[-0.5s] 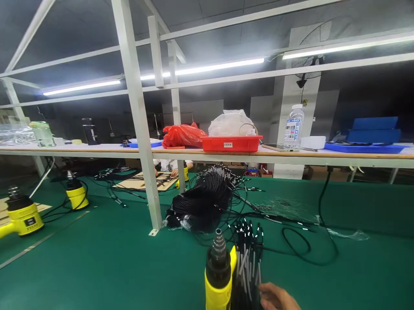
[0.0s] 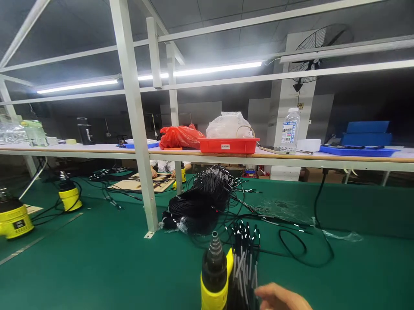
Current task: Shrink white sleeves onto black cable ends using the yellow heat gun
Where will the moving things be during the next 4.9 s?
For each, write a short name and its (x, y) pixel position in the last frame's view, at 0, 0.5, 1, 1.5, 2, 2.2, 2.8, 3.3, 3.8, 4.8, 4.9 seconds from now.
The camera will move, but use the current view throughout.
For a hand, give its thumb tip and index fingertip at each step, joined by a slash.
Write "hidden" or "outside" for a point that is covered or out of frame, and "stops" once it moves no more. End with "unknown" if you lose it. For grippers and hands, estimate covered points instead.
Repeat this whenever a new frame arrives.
black cable with white sleeve: hidden (203, 296) (216, 242) (212, 235) stops

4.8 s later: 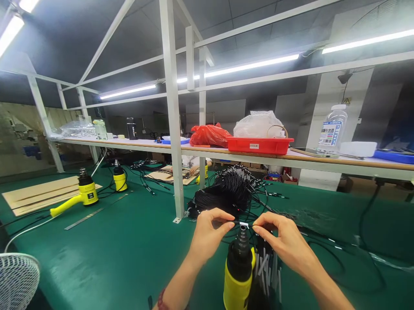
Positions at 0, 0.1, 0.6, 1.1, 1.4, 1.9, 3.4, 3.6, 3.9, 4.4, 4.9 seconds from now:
black cable with white sleeve: hidden hidden hidden hidden hidden hidden hidden hidden hidden (250, 249) (245, 228)
left hand: (234, 222)/(236, 220) (234, 221)/(236, 220) (230, 213)/(225, 235) (232, 219)/(231, 226) (233, 216)/(227, 238) (234, 218)/(233, 224) unknown
right hand: (254, 225)/(254, 233) (254, 225)/(255, 234) (251, 223)/(256, 244) (251, 225)/(253, 238) (253, 226)/(253, 241) (252, 225)/(252, 235) unknown

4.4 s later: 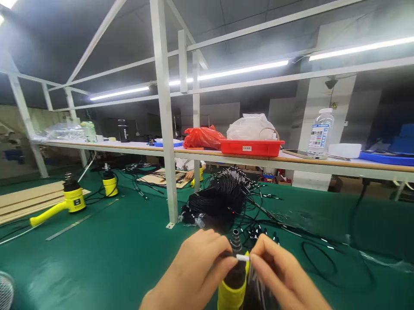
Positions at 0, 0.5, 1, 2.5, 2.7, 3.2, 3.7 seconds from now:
black cable with white sleeve: (241, 257) (236, 235) (236, 229) stops
left hand: (234, 260)/(232, 269) (226, 228)/(219, 248) (226, 222)/(220, 240) (224, 225)/(223, 231) (223, 220)/(221, 238) (223, 226)/(223, 233) (224, 224)/(224, 238)
right hand: (249, 252)/(255, 270) (244, 230)/(252, 245) (242, 225)/(248, 237) (245, 230)/(245, 240) stops

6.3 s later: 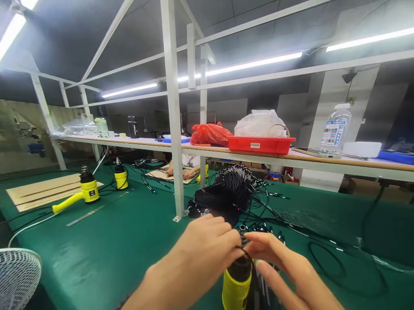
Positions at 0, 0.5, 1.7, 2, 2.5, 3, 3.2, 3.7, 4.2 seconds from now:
black cable with white sleeve: (245, 251) (242, 230) (243, 225) stops
left hand: (242, 249)/(230, 260) (229, 230)/(222, 240) (232, 219)/(228, 232) (232, 215)/(227, 232) (233, 219)/(229, 228) (231, 214)/(227, 235) (232, 217)/(228, 232) (231, 220)/(230, 224) (231, 217)/(228, 233)
right hand: (254, 258)/(245, 246) (251, 227)/(260, 243) (250, 223)/(256, 234) (253, 223)/(256, 238) (251, 225)/(253, 237) (252, 224)/(253, 236) (252, 224)/(252, 235) (251, 226)/(252, 234) (252, 225)/(253, 241)

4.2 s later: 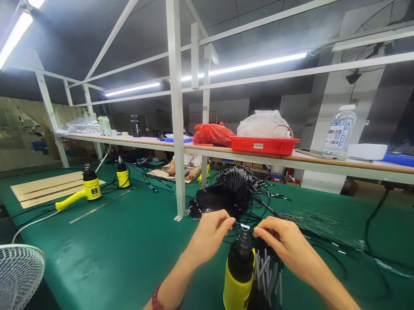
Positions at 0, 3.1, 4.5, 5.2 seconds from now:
black cable with white sleeve: hidden (237, 251) (245, 225) (245, 225)
left hand: (234, 217)/(231, 233) (233, 247)/(226, 258) (236, 219)/(232, 231) (235, 215)/(232, 231)
right hand: (255, 226)/(256, 242) (272, 267)/(258, 238) (253, 223)/(262, 234) (255, 223)/(256, 238)

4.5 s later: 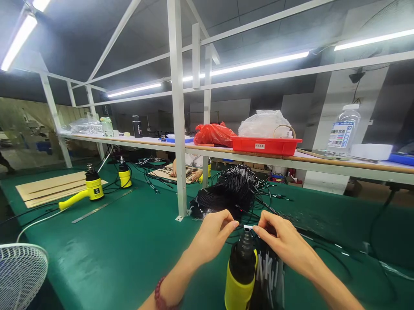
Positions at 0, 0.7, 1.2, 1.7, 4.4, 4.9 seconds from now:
left hand: (237, 220)/(234, 232) (237, 216)/(234, 232) (237, 222)/(236, 230) (236, 217)/(231, 237) outside (212, 292)/(208, 293)

